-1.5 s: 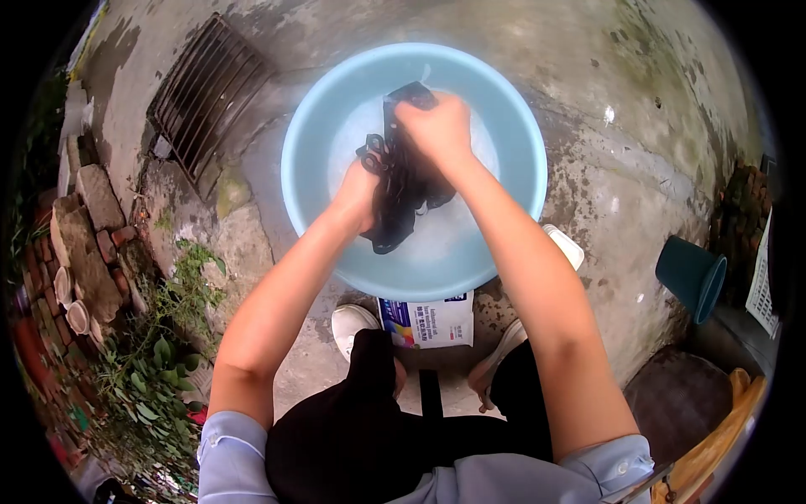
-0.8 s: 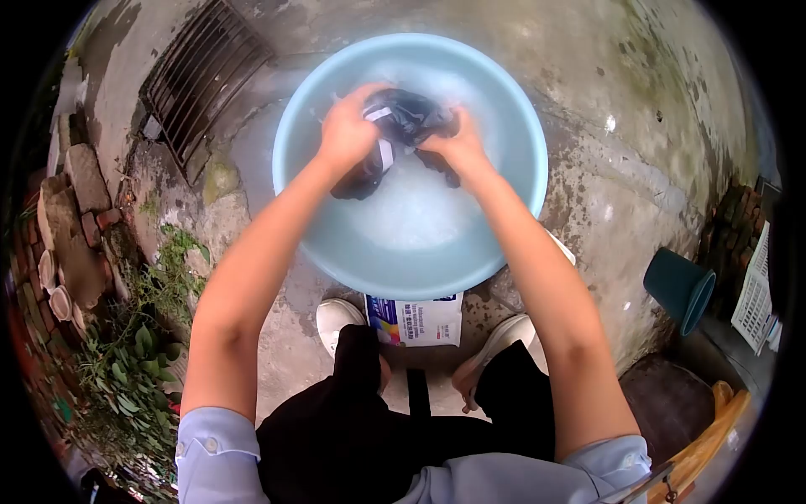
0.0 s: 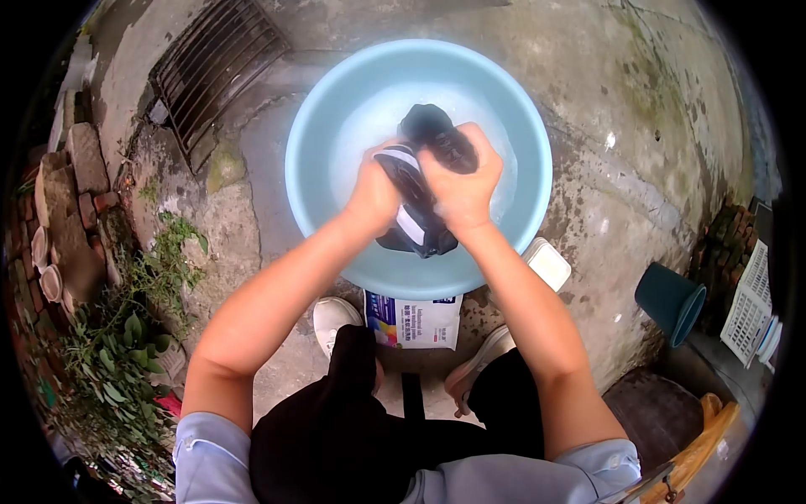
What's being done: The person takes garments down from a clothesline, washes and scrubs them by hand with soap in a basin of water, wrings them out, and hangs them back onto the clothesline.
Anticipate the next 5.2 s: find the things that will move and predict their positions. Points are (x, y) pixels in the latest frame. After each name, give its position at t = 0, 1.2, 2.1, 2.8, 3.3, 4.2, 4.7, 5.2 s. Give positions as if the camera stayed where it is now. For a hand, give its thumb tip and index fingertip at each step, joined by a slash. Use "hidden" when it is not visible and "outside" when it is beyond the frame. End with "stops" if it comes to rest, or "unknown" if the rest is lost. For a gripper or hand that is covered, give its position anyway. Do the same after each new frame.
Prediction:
black shorts with white stripes: (419, 183) (381, 144) (404, 129) (388, 193) (424, 160) (370, 182) (430, 177) (400, 133)
left hand: (406, 157)/(421, 155) (387, 113)/(415, 123) (393, 128)/(400, 107) (396, 147)/(413, 150) (401, 180)/(381, 122) (391, 128)/(410, 143) (412, 172)/(388, 140) (370, 106)/(386, 106)
right hand: (421, 144)/(439, 141) (362, 190)/(374, 180) (428, 144)/(448, 126) (385, 145)/(399, 138) (454, 136)/(470, 111) (366, 184)/(386, 180) (447, 117)/(474, 104) (434, 147)/(444, 118)

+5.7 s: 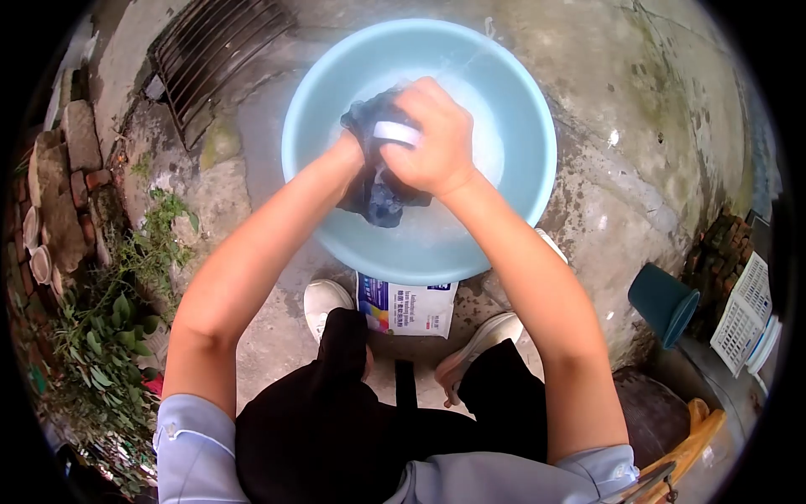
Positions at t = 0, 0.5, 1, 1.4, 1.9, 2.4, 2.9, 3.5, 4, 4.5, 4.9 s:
black shorts with white stripes: (382, 157) (420, 151) (391, 133) (368, 167) (418, 144) (429, 144) (404, 168) (489, 184) (446, 139) (404, 137) (470, 197)
left hand: (407, 104)/(423, 109) (407, 172)/(387, 110) (367, 94)/(394, 96) (395, 130)/(409, 132) (406, 191)/(405, 129) (390, 160)/(386, 123) (361, 126)/(374, 113) (211, 128)/(233, 106) (277, 75)/(311, 85) (467, 203)/(465, 127) (441, 147)/(443, 78)
right hand: (388, 135)/(390, 114) (452, 185)/(440, 121) (415, 152)/(431, 128) (383, 165)/(400, 141) (439, 168)/(437, 114) (403, 191)/(387, 141) (478, 180)/(491, 161) (700, 232)/(724, 199) (607, 103)/(590, 94) (460, 105)/(452, 110) (541, 268)/(546, 187)

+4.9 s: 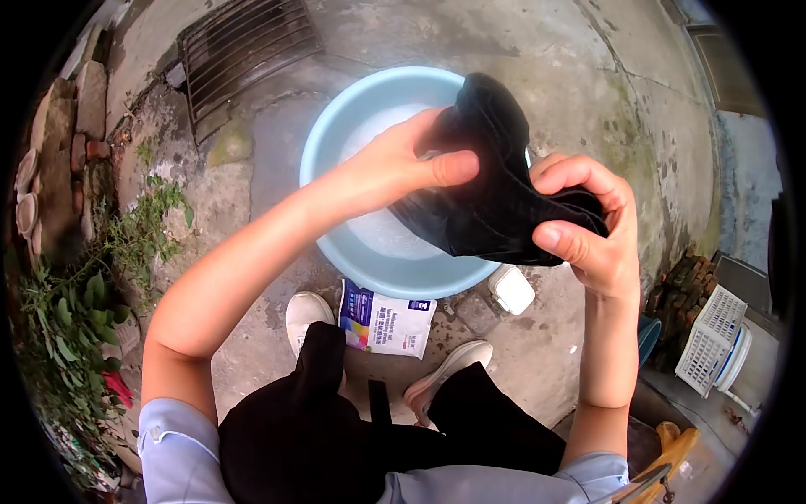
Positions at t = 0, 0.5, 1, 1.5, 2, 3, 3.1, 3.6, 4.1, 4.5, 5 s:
black shorts with white stripes: (485, 195) (490, 226) (416, 182) (417, 161) (426, 167) (424, 173) (422, 174) (389, 170) (431, 172) (409, 177) (395, 170)
left hand: (470, 160)/(464, 119) (480, 160)/(515, 154) (404, 145)/(407, 162) (403, 163)/(415, 138) (402, 144)/(431, 141) (409, 194)/(396, 133) (401, 224)/(412, 165) (379, 100)/(422, 135) (415, 157)/(409, 160) (386, 195)/(401, 156) (398, 110)/(430, 140)
right hand: (535, 232)/(536, 186) (591, 259)/(585, 210) (502, 136)/(502, 135) (439, 145)/(468, 135) (471, 144)/(488, 134) (445, 186)/(481, 149) (436, 207)/(455, 152) (388, 210)/(399, 196) (437, 151)/(442, 146) (419, 195)/(433, 143) (379, 209)/(386, 198)

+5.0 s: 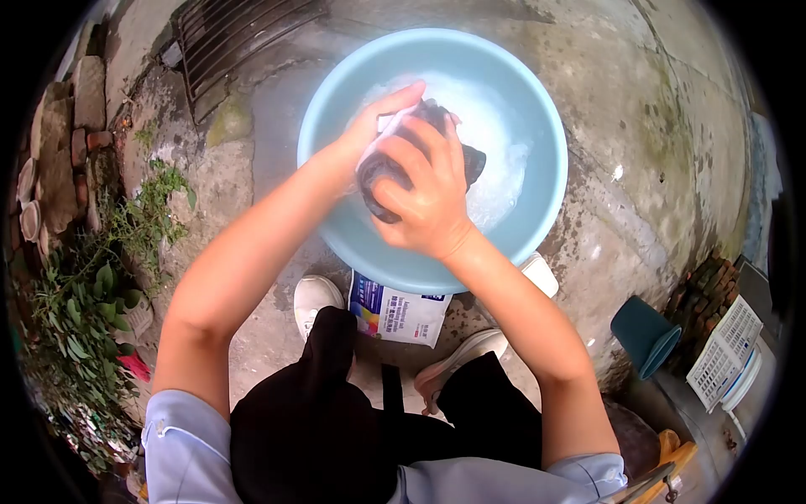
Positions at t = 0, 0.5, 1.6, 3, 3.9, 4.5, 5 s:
black shorts with white stripes: (405, 154) (448, 143) (456, 140) (455, 164) (431, 256) (437, 243) (513, 337)
left hand: (409, 80)/(449, 117) (425, 140)/(405, 111) (451, 185)/(443, 109) (369, 106)/(450, 137) (450, 238)/(434, 235) (456, 227)/(433, 218) (358, 378)/(368, 259)
right hand: (385, 200)/(392, 190) (472, 159)/(478, 114) (498, 140)/(491, 101) (481, 159)/(527, 159) (382, 329)/(396, 326) (395, 311)/(406, 305) (581, 377)/(585, 272)

